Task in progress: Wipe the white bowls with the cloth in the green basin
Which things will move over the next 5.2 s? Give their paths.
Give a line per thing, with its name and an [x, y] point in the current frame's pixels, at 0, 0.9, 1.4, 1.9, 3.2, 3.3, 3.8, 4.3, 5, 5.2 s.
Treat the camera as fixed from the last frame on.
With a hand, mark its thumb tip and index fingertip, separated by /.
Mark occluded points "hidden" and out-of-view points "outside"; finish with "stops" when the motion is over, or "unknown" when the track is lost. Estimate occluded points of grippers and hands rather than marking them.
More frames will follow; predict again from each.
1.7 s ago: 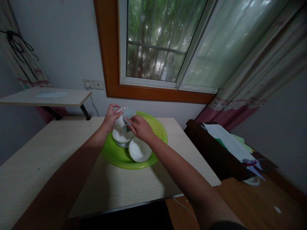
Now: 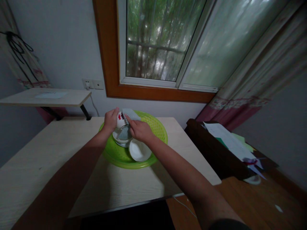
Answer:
white bowl with red and black pattern: [122, 119] [122, 120] [124, 117] [121, 115] [123, 117] [123, 117] [124, 118] [126, 118] [132, 117] [132, 117]
gray cloth: [129, 119] [129, 119] [131, 129] [127, 119] [133, 126] [134, 124] [136, 121] [136, 122] [141, 117] [139, 117]
left hand: [119, 108]/[117, 117] [121, 110]/[119, 119] [113, 106]/[114, 116] [112, 105]/[113, 115] [114, 106]/[113, 115] [114, 106]/[112, 115] [115, 106]/[113, 115] [117, 107]/[116, 115] [132, 124]/[130, 110] [131, 124]/[128, 111]
right hand: [130, 128]/[126, 115] [130, 128]/[126, 116] [136, 125]/[134, 114] [129, 130]/[124, 118] [136, 122]/[133, 117] [135, 122]/[133, 116] [129, 127]/[133, 110] [129, 127]/[135, 109] [136, 123]/[138, 108] [135, 123]/[138, 109]

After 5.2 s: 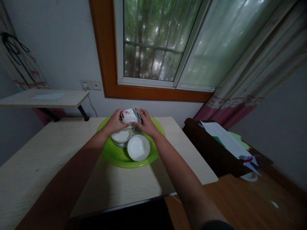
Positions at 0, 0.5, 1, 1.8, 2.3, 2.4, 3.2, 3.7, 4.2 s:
white bowl with red and black pattern: [130, 117] [128, 117] [127, 116] [125, 116] [126, 116] [125, 117] [126, 116] [127, 116] [124, 110]
gray cloth: [137, 117] [136, 119] [135, 120] [131, 118] [133, 119] [129, 118] [133, 121] [132, 123] [129, 119]
left hand: [129, 124]/[126, 112] [129, 125]/[126, 113] [128, 123]/[124, 111] [127, 123]/[124, 111] [127, 123]/[124, 111] [127, 123]/[125, 112] [128, 123]/[124, 112] [129, 124]/[125, 112] [126, 119]/[118, 108]
right hand: [133, 123]/[135, 109] [136, 118]/[133, 110] [136, 117]/[133, 110] [131, 122]/[130, 111] [134, 121]/[132, 111] [131, 123]/[128, 113] [132, 121]/[130, 111] [132, 120]/[131, 110] [130, 123]/[127, 112]

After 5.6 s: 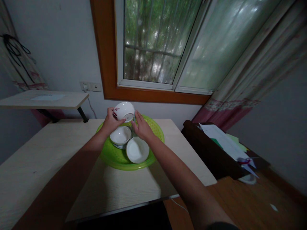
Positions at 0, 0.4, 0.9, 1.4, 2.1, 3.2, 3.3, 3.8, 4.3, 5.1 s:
white bowl with red and black pattern: [124, 112] [124, 114] [128, 118] [129, 116] [129, 117] [125, 112] [125, 112] [121, 110] [122, 110] [123, 111]
gray cloth: [134, 123] [130, 120] [133, 110] [139, 126] [138, 120] [134, 123] [134, 123] [129, 109] [130, 117] [134, 118]
left hand: [125, 120]/[116, 109] [127, 123]/[120, 112] [129, 126]/[124, 114] [128, 124]/[121, 113] [129, 125]/[124, 114] [126, 119]/[117, 111] stops
right hand: [131, 122]/[134, 111] [128, 126]/[128, 111] [131, 122]/[134, 108] [132, 122]/[139, 109] [132, 123]/[135, 109] [134, 121]/[133, 110] [135, 121]/[134, 109] [129, 126]/[124, 115] [131, 125]/[129, 112] [134, 122]/[133, 111]

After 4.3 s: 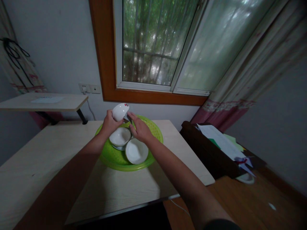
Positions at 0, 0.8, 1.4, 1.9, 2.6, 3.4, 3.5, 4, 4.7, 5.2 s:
white bowl with red and black pattern: [121, 112] [122, 113] [122, 112] [126, 117] [126, 120] [129, 117] [128, 118] [127, 118] stops
gray cloth: [129, 118] [133, 120] [129, 119] [134, 122] [133, 132] [140, 120] [138, 122] [137, 121] [137, 123] [133, 123]
left hand: [124, 121]/[115, 112] [124, 120]/[115, 112] [124, 121]/[116, 113] [128, 125]/[121, 116] [129, 128]/[125, 118] [128, 126]/[121, 114] [128, 126]/[123, 114] [127, 125]/[121, 116] stops
right hand: [130, 126]/[128, 113] [133, 124]/[132, 112] [133, 123]/[130, 113] [133, 124]/[134, 111] [131, 125]/[127, 115] [130, 125]/[137, 110] [129, 126]/[135, 110] [131, 124]/[135, 110] [137, 119]/[135, 117] [135, 122]/[130, 113]

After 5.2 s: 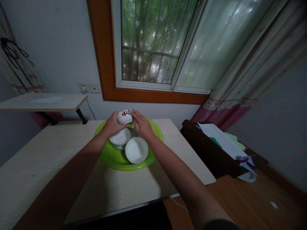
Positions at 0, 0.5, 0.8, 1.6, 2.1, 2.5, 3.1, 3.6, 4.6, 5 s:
white bowl with red and black pattern: [125, 118] [127, 119] [125, 115] [123, 114] [119, 112] [121, 113] stops
gray cloth: [133, 122] [134, 123] [135, 124] [133, 119] [127, 116] [129, 117] [128, 117] [131, 119] [130, 122] [129, 122]
left hand: [127, 124]/[121, 115] [127, 126]/[124, 117] [126, 123]/[119, 114] [126, 122]/[118, 114] stops
right hand: [135, 121]/[130, 112] [135, 121]/[131, 111] [137, 122]/[134, 111] [131, 121]/[132, 110] [128, 126]/[125, 114] [128, 125]/[129, 112] [127, 127]/[129, 113] [128, 125]/[131, 112] stops

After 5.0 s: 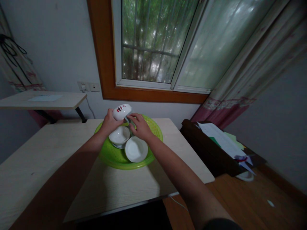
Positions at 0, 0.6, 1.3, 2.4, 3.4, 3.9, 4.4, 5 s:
white bowl with red and black pattern: [122, 112] [122, 112] [125, 114] [128, 117] [128, 117] [128, 118] [128, 116] [130, 119]
gray cloth: [129, 121] [132, 124] [134, 126] [133, 128] [134, 127] [134, 128] [136, 126] [138, 126]
left hand: [125, 121]/[116, 112] [124, 119]/[114, 111] [126, 121]/[117, 113] [127, 123]/[120, 115] [127, 124]/[121, 115] [128, 125]/[122, 116] [125, 121]/[119, 111] [129, 127]/[125, 114]
right hand: [130, 125]/[126, 116] [133, 124]/[131, 116] [135, 119]/[135, 118] [134, 119]/[138, 111] [134, 119]/[138, 113] [133, 119]/[135, 115] [135, 118]/[136, 111] [140, 114]/[137, 113]

